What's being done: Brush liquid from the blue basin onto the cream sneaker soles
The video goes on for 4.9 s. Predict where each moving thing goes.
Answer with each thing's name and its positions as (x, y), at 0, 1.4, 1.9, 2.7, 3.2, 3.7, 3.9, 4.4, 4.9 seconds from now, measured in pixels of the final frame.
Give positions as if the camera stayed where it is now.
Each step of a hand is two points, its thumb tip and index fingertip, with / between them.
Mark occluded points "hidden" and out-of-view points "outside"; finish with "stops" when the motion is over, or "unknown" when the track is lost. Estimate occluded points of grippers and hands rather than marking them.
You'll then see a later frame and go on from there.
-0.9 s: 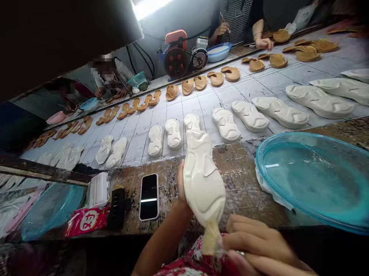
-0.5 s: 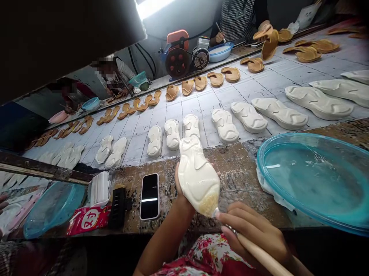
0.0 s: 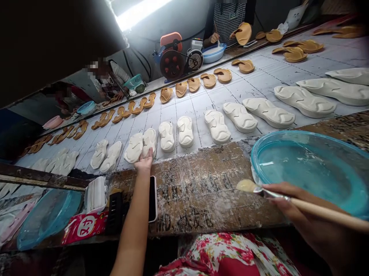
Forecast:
wooden-handled brush: (300, 204) hidden hidden outside outside (232, 247) (228, 242) (237, 240) (231, 254)
cream sneaker sole: (134, 147) (105, 155) stops
cream sneaker sole: (167, 136) (260, 182) (260, 183) (237, 173) (228, 181) (225, 175) (232, 178) (226, 172) (215, 171)
left hand: (138, 146)/(144, 145) (327, 169)/(336, 175) (347, 180)/(348, 189) (261, 163)/(284, 166) (233, 174)/(255, 177) (185, 178)/(209, 185) (185, 185)/(213, 200) (184, 183)/(207, 193) (179, 174)/(204, 176)

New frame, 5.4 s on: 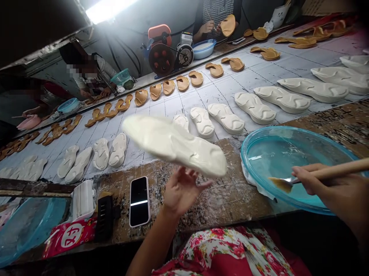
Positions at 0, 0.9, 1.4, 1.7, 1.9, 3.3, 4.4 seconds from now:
wooden-handled brush: (320, 175) (316, 191) (306, 234) (321, 217) (316, 228) hidden (350, 201)
cream sneaker sole: (175, 146) (237, 187) (247, 159) (247, 168) (248, 171) (262, 172) (248, 164)
left hand: (182, 165)/(194, 157) (214, 172)/(242, 188) (230, 175)/(244, 166) unknown
right hand: (287, 172)/(292, 176) (287, 183)/(279, 173) (279, 219)/(267, 218) (295, 213)/(285, 198) (295, 222)/(279, 214) unknown

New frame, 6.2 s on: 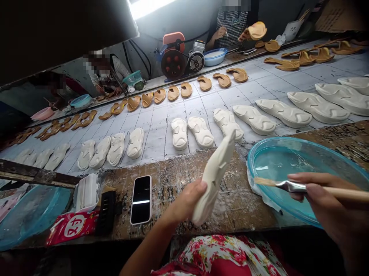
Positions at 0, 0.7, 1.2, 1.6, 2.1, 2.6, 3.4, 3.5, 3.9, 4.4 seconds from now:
wooden-handled brush: (311, 189) (312, 214) (282, 243) (356, 180) (335, 218) (338, 220) (328, 246) (351, 236) outside (365, 177)
cream sneaker sole: (214, 178) (237, 201) (229, 184) (213, 177) (232, 172) (260, 171) (248, 165) (252, 168) (226, 150) (243, 192)
left hand: (206, 185)/(220, 185) (214, 204)/(234, 218) (210, 183)/(230, 184) (200, 175)/(223, 177) (214, 171)/(233, 173) (232, 179)/(249, 184) (223, 167)/(241, 168) (221, 166)/(250, 171) (210, 167)/(224, 161) (223, 168)/(247, 175)
right hand: (297, 182)/(290, 180) (291, 204)/(280, 193) (260, 226)/(248, 222) (309, 181)/(308, 187) (302, 206)/(293, 202) (294, 208)/(284, 204) (302, 230)/(296, 233) (315, 222)/(310, 224) (343, 177)/(340, 182) (344, 171)/(331, 173)

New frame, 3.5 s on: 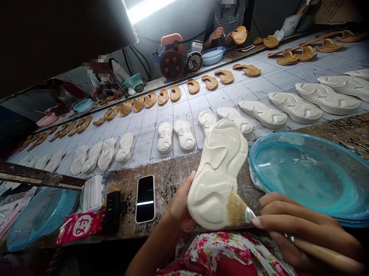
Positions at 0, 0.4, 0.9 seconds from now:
wooden-handled brush: (288, 239) (333, 186) (325, 180)
cream sneaker sole: (218, 174) (196, 156) (216, 195)
left hand: (197, 171)/(222, 175) (188, 171)/(199, 166) (204, 171)/(226, 177)
right hand: (265, 226)/(255, 228) (308, 179)/(308, 184) (308, 173)/(297, 176)

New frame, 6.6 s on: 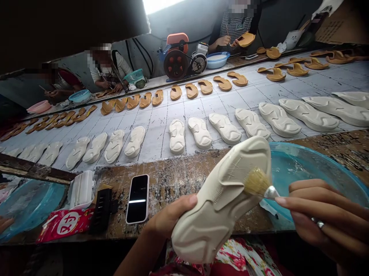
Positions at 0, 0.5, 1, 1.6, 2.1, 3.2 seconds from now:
wooden-handled brush: (303, 214) (331, 195) (350, 193) outside (148, 241) (255, 179)
cream sneaker sole: (222, 201) (207, 178) (219, 177) (263, 178) (149, 177) (155, 196)
left hand: (191, 199)/(210, 203) (196, 174)/(215, 171) (206, 173)/(225, 174) (239, 188)/(257, 208) (135, 189)/(154, 196) (153, 176)/(167, 177)
right hand: (284, 206)/(274, 201) (299, 188)/(297, 192) (318, 188)/(311, 196) (317, 232)/(313, 231) (145, 228)/(135, 228) (233, 185)/(235, 195)

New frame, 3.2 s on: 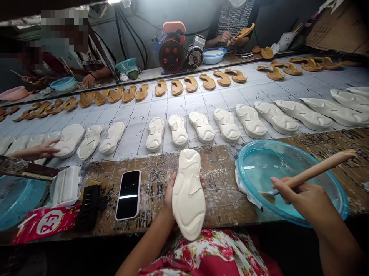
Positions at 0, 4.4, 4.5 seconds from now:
wooden-handled brush: (308, 174) (323, 182) (343, 183)
cream sneaker sole: (189, 194) (119, 135) (119, 135)
cream sneaker sole: (178, 130) (172, 134) (176, 138)
left hand: (181, 171)/(203, 172) (170, 142)/(175, 135) (175, 149)/(179, 137)
right hand: (275, 180)/(279, 192) (289, 189)/(294, 190) (292, 189)/(295, 191)

